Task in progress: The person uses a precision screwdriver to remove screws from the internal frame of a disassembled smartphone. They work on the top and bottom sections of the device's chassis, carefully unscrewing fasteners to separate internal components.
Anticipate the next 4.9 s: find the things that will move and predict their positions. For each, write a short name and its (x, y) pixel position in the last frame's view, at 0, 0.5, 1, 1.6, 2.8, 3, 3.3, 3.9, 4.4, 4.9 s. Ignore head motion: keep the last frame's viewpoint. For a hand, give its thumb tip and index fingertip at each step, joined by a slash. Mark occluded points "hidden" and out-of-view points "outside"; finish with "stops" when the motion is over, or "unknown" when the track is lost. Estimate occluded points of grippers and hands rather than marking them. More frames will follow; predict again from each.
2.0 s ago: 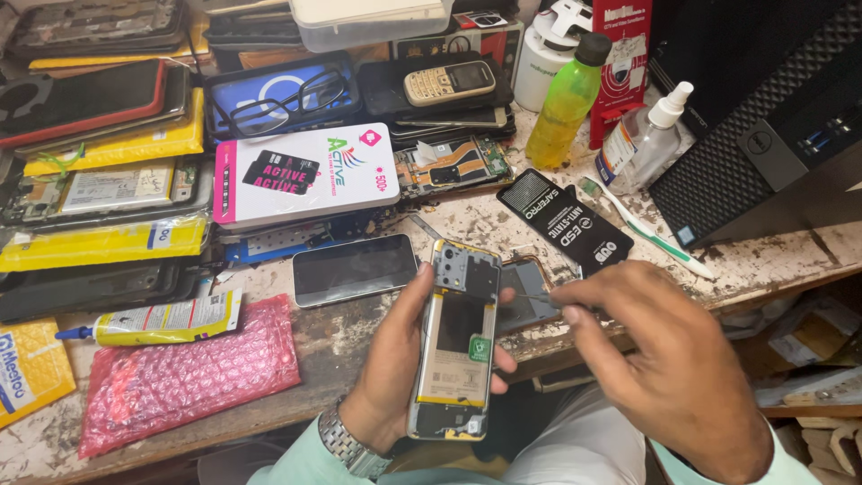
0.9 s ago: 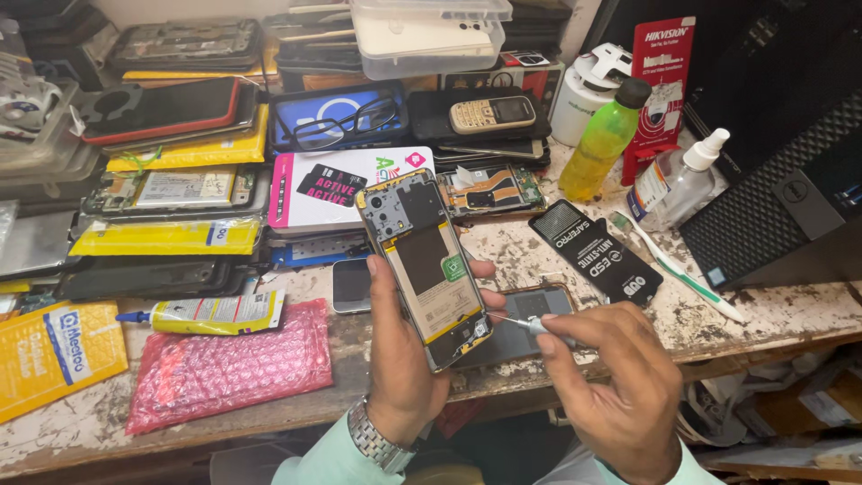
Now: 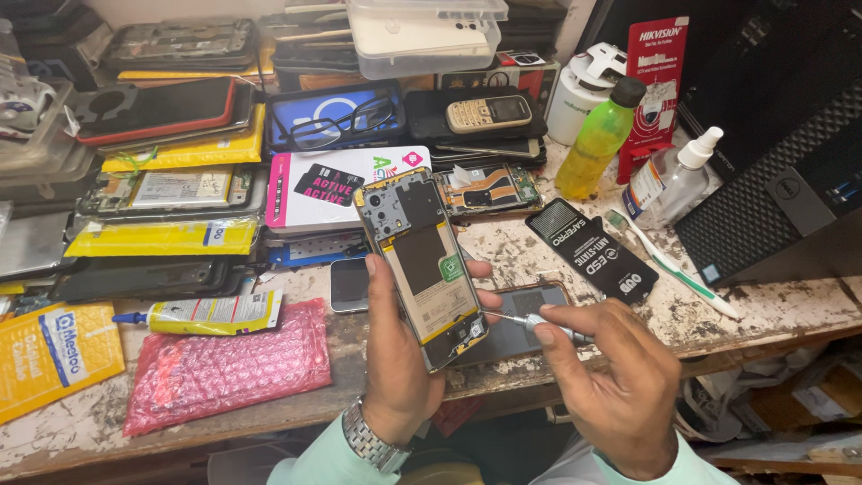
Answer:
opened smartphone with exposed battery: (422, 268) (427, 266) (426, 267) (424, 265) (427, 265) (428, 266) (428, 266) (426, 264) (437, 267) (440, 271)
silver precision screwdriver: (541, 325) (536, 324) (541, 321) (531, 319) (531, 324) (529, 326) (530, 325) (529, 320) (550, 334) (540, 346)
left hand: (367, 260)/(456, 246) (379, 263)/(463, 247) (377, 260)/(460, 246) (377, 258)/(460, 249) (375, 255)/(456, 244) (379, 256)/(460, 245) (380, 255)/(461, 246) (375, 254)/(456, 244) (388, 253)/(469, 249) (395, 259)/(471, 254)
right hand: (542, 324)/(554, 309) (530, 330)/(542, 314) (531, 340)/(537, 292) (540, 323)/(542, 291) (535, 340)/(538, 319) (528, 333)/(535, 311) (535, 337)/(535, 298) (537, 342)/(534, 318) (558, 354)/(555, 327) (530, 362)/(531, 323)

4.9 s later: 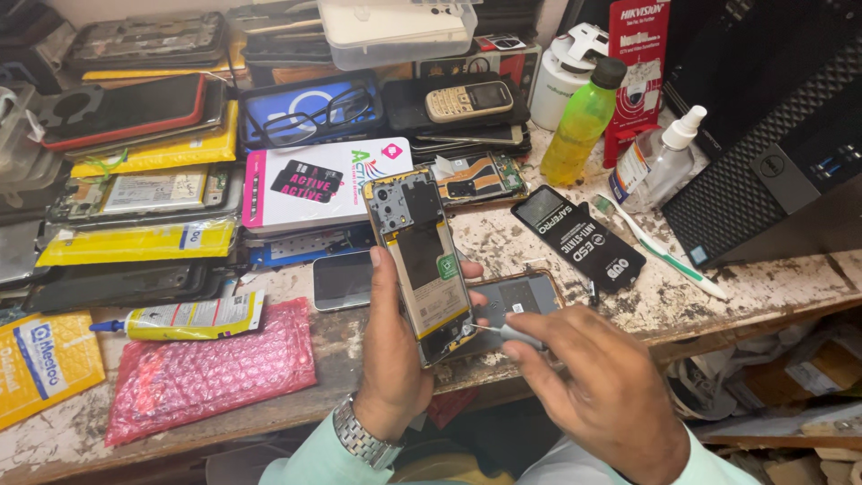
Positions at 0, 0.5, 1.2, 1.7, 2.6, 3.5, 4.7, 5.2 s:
opened smartphone with exposed battery: (418, 265) (415, 266) (417, 263) (416, 262) (454, 272) (446, 270) (433, 269) (434, 268)
silver precision screwdriver: (523, 337) (510, 329) (515, 325) (516, 325) (547, 333) (540, 327) (498, 318) (535, 305)
left hand: (369, 255)/(450, 246) (364, 254)/(445, 245) (367, 249)/(445, 239) (366, 248)/(444, 242) (409, 253)/(477, 258) (397, 249)/(474, 253) (386, 256)/(465, 255) (387, 252)/(466, 255)
right hand: (513, 353)/(513, 314) (515, 342)/(512, 306) (525, 323)/(519, 291) (532, 347)/(523, 326) (558, 352)/(553, 330) (551, 342)/(549, 322) (494, 313)/(500, 308) (507, 296)/(507, 299)

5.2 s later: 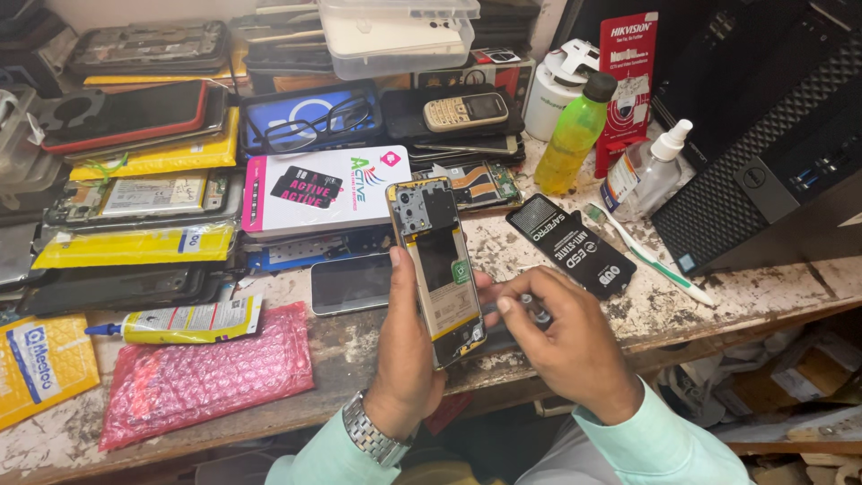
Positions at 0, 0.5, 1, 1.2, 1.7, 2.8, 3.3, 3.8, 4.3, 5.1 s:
opened smartphone with exposed battery: (435, 272) (435, 269) (444, 269) (447, 269) (454, 269) (421, 268) (407, 260) (417, 256) (453, 260) (430, 267)
silver precision screwdriver: (533, 309) (539, 332) (515, 336) (514, 341) (491, 348) (534, 303) (547, 320) (536, 326) (545, 323) (533, 331)
left hand: (390, 255)/(466, 260) (389, 255)/(462, 250) (403, 262)/(473, 259) (402, 263)/(471, 256) (411, 268)/(480, 264) (371, 252)/(455, 250) (350, 252)/(438, 234) (368, 257)/(449, 237) (409, 254)/(475, 242) (383, 257)/(455, 243)
right hand: (506, 300)/(506, 303) (506, 323)/(518, 299) (489, 330)/(508, 304) (487, 329)/(509, 302) (491, 347)/(498, 323) (517, 303)/(515, 298) (566, 318)/(570, 300) (548, 335)/(556, 317) (551, 323)/(553, 304) (540, 328)/(546, 296)

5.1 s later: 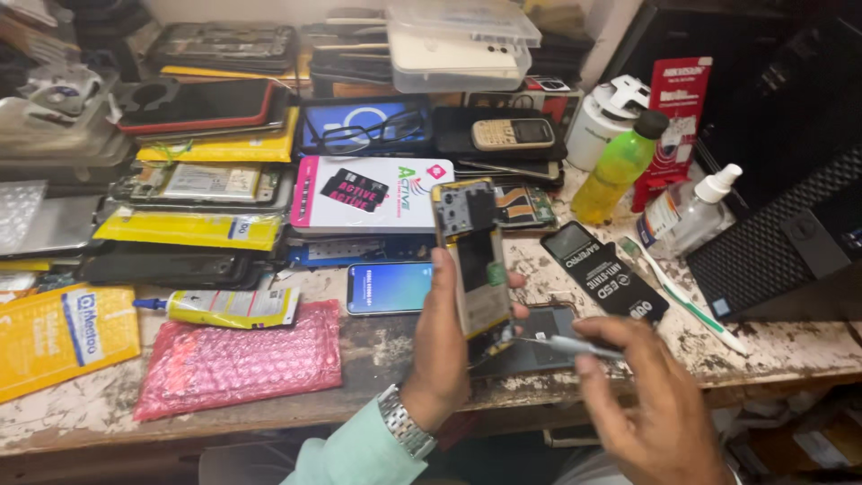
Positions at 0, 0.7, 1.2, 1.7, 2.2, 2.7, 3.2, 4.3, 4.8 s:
opened smartphone with exposed battery: (474, 272) (474, 267) (474, 267) (472, 268) (447, 268) (430, 282) (444, 280) (449, 273) (449, 272)
silver precision screwdriver: (571, 346) (569, 347) (566, 349) (564, 349) (601, 341) (547, 365) (531, 361) (544, 352) (559, 351)
left hand: (433, 256)/(499, 252) (429, 250)/(501, 252) (428, 253)/(499, 252) (427, 253)/(499, 250) (401, 254)/(475, 247) (384, 275)/(464, 261) (399, 277)/(475, 267) (406, 261)/(479, 258) (406, 262)/(477, 256)
right hand: (579, 343)/(588, 314) (585, 377)/(576, 347) (579, 379)/(574, 351) (579, 380)/(572, 349) (607, 358)/(610, 334) (563, 372)/(568, 354) (534, 374)/(540, 351) (541, 365)/(552, 324) (573, 377)/(564, 351)

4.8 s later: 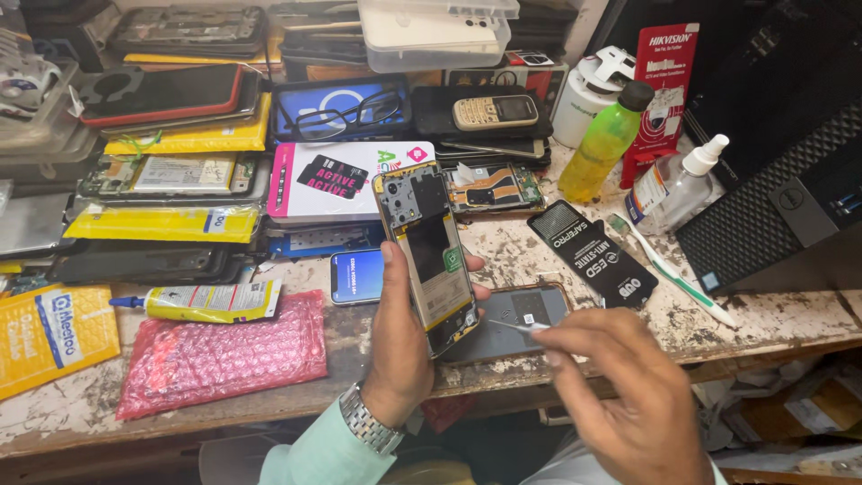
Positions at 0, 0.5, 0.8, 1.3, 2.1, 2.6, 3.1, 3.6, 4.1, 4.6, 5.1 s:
opened smartphone with exposed battery: (427, 257) (424, 261) (428, 258) (430, 254) (432, 250) (432, 245) (436, 246) (438, 245) (441, 247) (465, 274) (480, 277)
silver precision screwdriver: (541, 333) (568, 334) (522, 340) (493, 361) (492, 358) (498, 350) (501, 351) (508, 350) (501, 348) (567, 323) (573, 335)
left hand: (381, 249)/(456, 239) (373, 246)/(460, 241) (376, 247)/(461, 240) (377, 248)/(459, 239) (386, 244)/(454, 233) (389, 241)/(456, 233) (392, 239)/(458, 232) (396, 236)/(460, 229) (396, 235)/(463, 230) (423, 256)/(489, 258) (437, 248)/(504, 269)
right hand: (555, 357)/(545, 332) (574, 341)/(576, 320) (530, 350)/(538, 328) (503, 373)/(509, 353) (504, 365)/(499, 333) (506, 361)/(507, 327) (511, 355)/(514, 321) (510, 356)/(513, 327) (514, 372)/(506, 353) (564, 344)/(558, 320) (587, 361)/(585, 338)

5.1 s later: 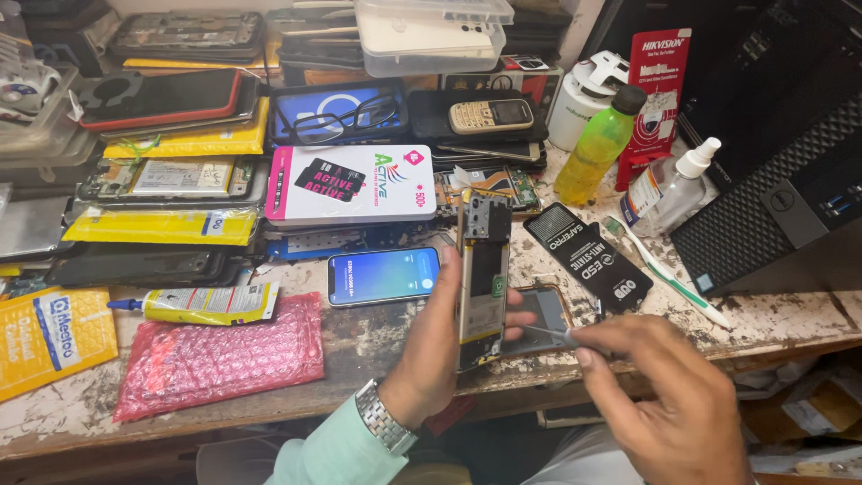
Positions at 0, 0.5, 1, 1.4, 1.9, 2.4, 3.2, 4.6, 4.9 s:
opened smartphone with exposed battery: (482, 280) (467, 272) (470, 273) (469, 266) (466, 268) (469, 265) (468, 267) (472, 261) (467, 266)
silver precision screwdriver: (574, 338) (510, 363) (502, 358) (517, 348) (516, 358) (515, 355) (514, 357) (516, 346) (516, 354)
left hand: (440, 251)/(506, 272) (421, 248)/(495, 260) (429, 251)/(502, 277) (427, 248)/(498, 273) (426, 248)/(494, 271) (425, 246)/(495, 263) (425, 247)/(494, 259) (431, 243)/(498, 264) (426, 244)/(493, 255)
right hand: (588, 364)/(585, 340) (519, 376)/(529, 354) (515, 377)/(514, 349) (524, 366)/(522, 329) (518, 367)/(532, 320) (523, 360)/(528, 328) (525, 362)/(530, 339) (508, 367)/(526, 324) (519, 365)/(526, 338)

